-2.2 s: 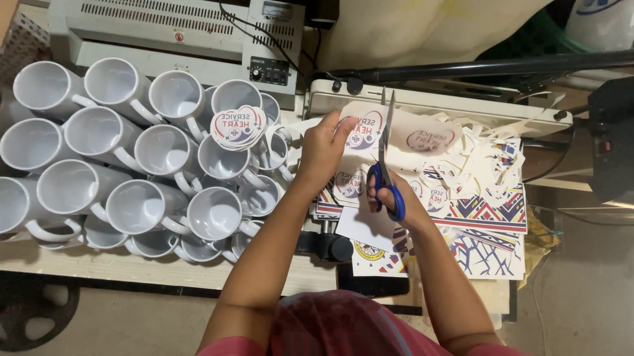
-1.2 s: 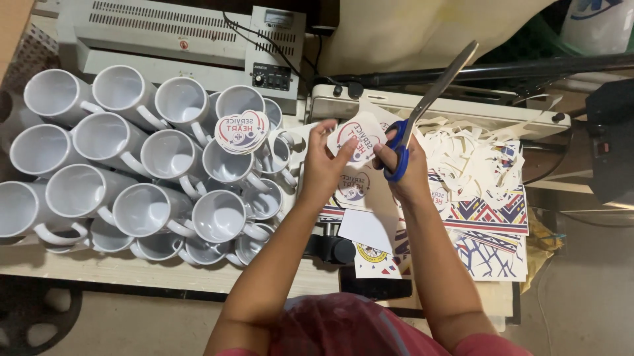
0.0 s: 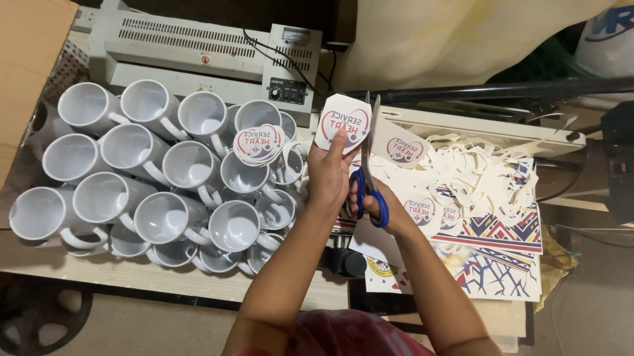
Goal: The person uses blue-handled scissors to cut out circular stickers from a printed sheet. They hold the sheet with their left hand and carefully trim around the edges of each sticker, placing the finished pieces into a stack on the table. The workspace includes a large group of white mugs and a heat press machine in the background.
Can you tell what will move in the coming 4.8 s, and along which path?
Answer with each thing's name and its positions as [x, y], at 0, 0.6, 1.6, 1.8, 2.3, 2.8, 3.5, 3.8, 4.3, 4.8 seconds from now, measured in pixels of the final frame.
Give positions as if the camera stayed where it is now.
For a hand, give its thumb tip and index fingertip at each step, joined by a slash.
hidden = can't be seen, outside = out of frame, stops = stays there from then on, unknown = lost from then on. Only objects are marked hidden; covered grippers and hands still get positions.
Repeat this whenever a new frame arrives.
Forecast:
blue-handled scissors: [365, 168] [371, 171] [384, 188] [391, 188] [407, 192] [412, 194] [402, 185] [397, 182] [396, 181] [392, 176]
round Heart Service sticker: [344, 126] [349, 132] [359, 138] [366, 141] [381, 143] [386, 149] [389, 148] [388, 149] [387, 150] [382, 149]
left hand: [341, 133]/[342, 121] [346, 139]/[348, 125] [353, 141]/[357, 133] [360, 143]/[363, 135] [372, 143]/[376, 138] [379, 149]/[378, 149] [383, 147]/[381, 147] [381, 148]/[381, 152] [381, 150]/[383, 150] [375, 148]/[377, 149]
right hand: [371, 201]/[352, 190] [374, 203]/[360, 193] [377, 219]/[377, 208] [391, 224]/[381, 207] [406, 227]/[402, 214] [420, 232]/[407, 214] [413, 221]/[390, 210] [408, 216]/[377, 206] [410, 212]/[377, 201] [403, 212]/[374, 200]

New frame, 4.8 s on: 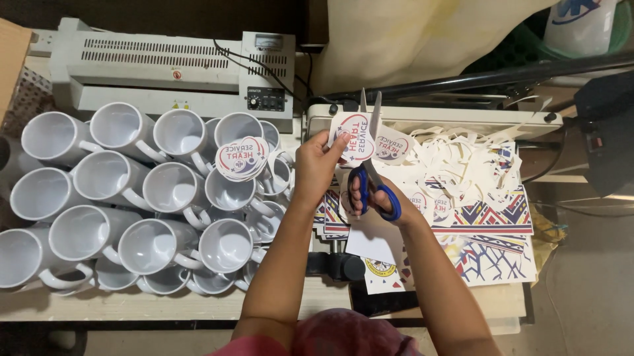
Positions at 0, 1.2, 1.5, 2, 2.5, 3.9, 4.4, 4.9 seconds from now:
blue-handled scissors: [369, 163] [375, 169] [377, 168] [381, 172] [380, 178] [390, 174] [392, 173] [396, 169]
round Heart Service sticker: [356, 137] [349, 143] [352, 143] [347, 142] [345, 144] [369, 141] [368, 136] [369, 135]
left hand: [349, 137]/[351, 138] [341, 138]/[343, 139] [339, 134]/[341, 135] [333, 127]/[336, 126] [335, 125]/[334, 121] [375, 145]/[375, 143] [367, 137]/[370, 134] [369, 137]/[373, 138]
right hand: [382, 197]/[354, 189] [377, 204]/[371, 192] [388, 205]/[373, 191] [382, 207]/[378, 193] [380, 213]/[380, 200] [389, 206]/[382, 200] [393, 205]/[387, 198] [394, 201]/[394, 195]

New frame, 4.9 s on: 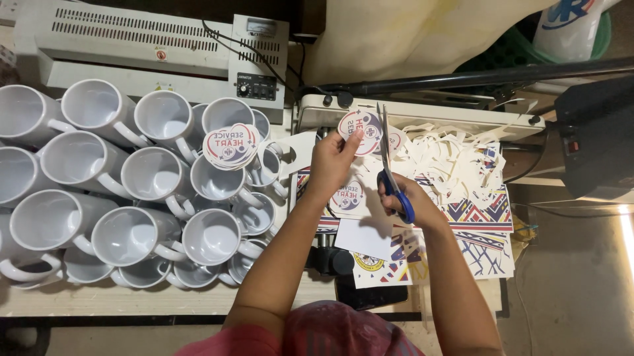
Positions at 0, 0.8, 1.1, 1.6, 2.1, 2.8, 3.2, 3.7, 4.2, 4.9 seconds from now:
blue-handled scissors: [386, 168] [390, 171] [390, 172] [392, 173] [392, 129] [228, 84] [279, 94] [439, 123] [446, 122] [377, 161]
round Heart Service sticker: [360, 133] [364, 135] [368, 139] [366, 139] [347, 139] [229, 128] [243, 131] [223, 135] stops
round Heart Service sticker: [395, 139] [395, 139] [395, 139] [395, 139] [395, 139] [395, 139] [395, 139] [411, 128] [444, 104] [374, 69]
left hand: [361, 135]/[364, 137] [362, 135]/[363, 139] [366, 138]/[364, 144] [365, 138]/[356, 150] [326, 139]/[338, 120] [215, 126]/[214, 112] [244, 125]/[239, 102] [389, 119]/[393, 115] [398, 113]/[400, 105] [339, 102]/[336, 91]
right hand: [383, 201]/[383, 194] [388, 207]/[385, 196] [397, 208]/[385, 196] [389, 205]/[388, 196] [379, 166]/[379, 158] [247, 118]/[251, 104] [274, 121]/[293, 109] [412, 132]/[425, 131] [416, 129]/[425, 127] [381, 196]/[355, 169]

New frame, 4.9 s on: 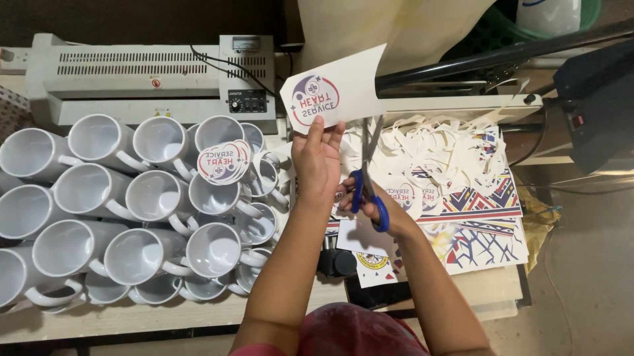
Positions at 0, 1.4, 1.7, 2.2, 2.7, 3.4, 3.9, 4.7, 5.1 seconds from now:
blue-handled scissors: [365, 173] [361, 167] [365, 169] [368, 173] [359, 172] [361, 171] [369, 167] [376, 170] [380, 171]
round Heart Service sticker: [315, 100] [336, 113] [344, 121] [337, 113] [341, 108] [343, 111] [351, 115] [355, 120] [356, 125]
left hand: [318, 120]/[316, 109] [335, 129]/[333, 125] [346, 138]/[342, 132] [332, 128]/[331, 122] [341, 128]/[339, 125] [346, 129]/[346, 125] [354, 134]/[352, 131] [349, 132]/[352, 125] [347, 131]/[351, 130]
right hand: [370, 210]/[346, 182] [369, 197]/[352, 189] [362, 191]/[355, 193] [375, 203]/[350, 195] [365, 207]/[342, 191] [360, 201]/[349, 195] [363, 196]/[357, 192] [373, 202]/[365, 194] [373, 201]/[371, 196]

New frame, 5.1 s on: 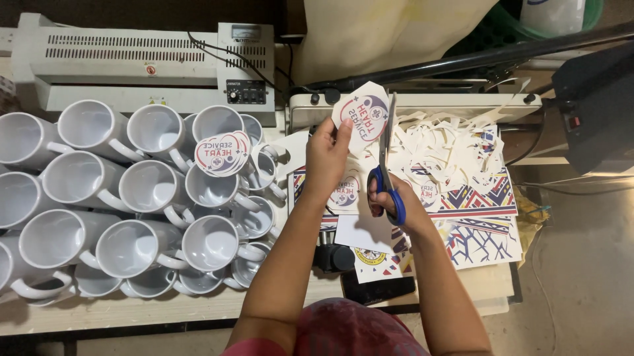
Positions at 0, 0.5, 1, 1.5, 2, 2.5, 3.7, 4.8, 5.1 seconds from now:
blue-handled scissors: [383, 165] [387, 164] [396, 168] [401, 167] [411, 170] [421, 179] [420, 171] [409, 173] [411, 173]
round Heart Service sticker: [365, 117] [373, 123] [377, 127] [386, 128] [391, 140] [391, 151] [398, 131] [380, 137] [383, 143]
left hand: [351, 124]/[355, 123] [357, 124]/[355, 129] [363, 120]/[358, 123] [373, 122]/[367, 128] [381, 126]/[376, 130] [384, 131]/[379, 134] [391, 138]/[390, 137] [361, 126]/[365, 121] [371, 129]/[370, 126]
right hand: [376, 196]/[372, 191] [387, 196]/[375, 190] [407, 206]/[382, 193] [403, 202]/[388, 193] [420, 210]/[401, 195] [439, 225]/[416, 204] [418, 206]/[415, 198] [407, 213]/[404, 200] [417, 215]/[406, 199]

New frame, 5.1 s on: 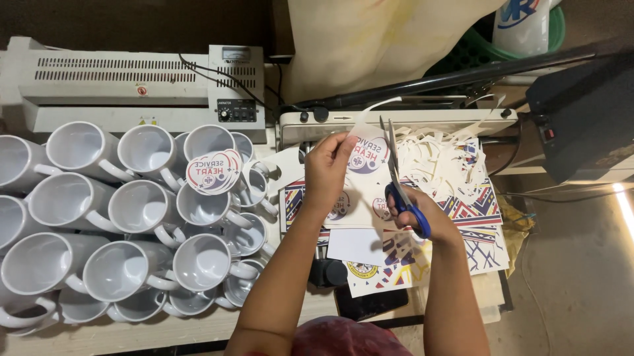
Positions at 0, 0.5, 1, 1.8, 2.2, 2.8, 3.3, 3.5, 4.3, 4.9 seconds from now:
blue-handled scissors: [395, 182] [390, 187] [391, 189] [387, 187] [370, 181] [371, 181] [369, 118] [328, 96] [213, 125] [383, 142]
round Heart Service sticker: [367, 153] [357, 158] [356, 148] [362, 150] [359, 153] [343, 153] [313, 128] [288, 132] [210, 171] [215, 168]
left hand: [355, 141]/[354, 138] [352, 138]/[347, 134] [351, 139]/[342, 125] [362, 155]/[362, 154] [360, 158]/[361, 157] [331, 151]/[334, 155] [302, 142]/[313, 145] [281, 151]/[294, 151] [231, 197]/[218, 178] [348, 200]/[343, 183]
right hand: [403, 222]/[392, 207] [406, 228]/[388, 213] [392, 228]/[391, 215] [402, 227]/[387, 213] [390, 216]/[364, 211] [376, 212]/[375, 206] [339, 146]/[349, 135] [303, 129]/[311, 119] [226, 153]/[241, 141] [370, 164]/[384, 162]

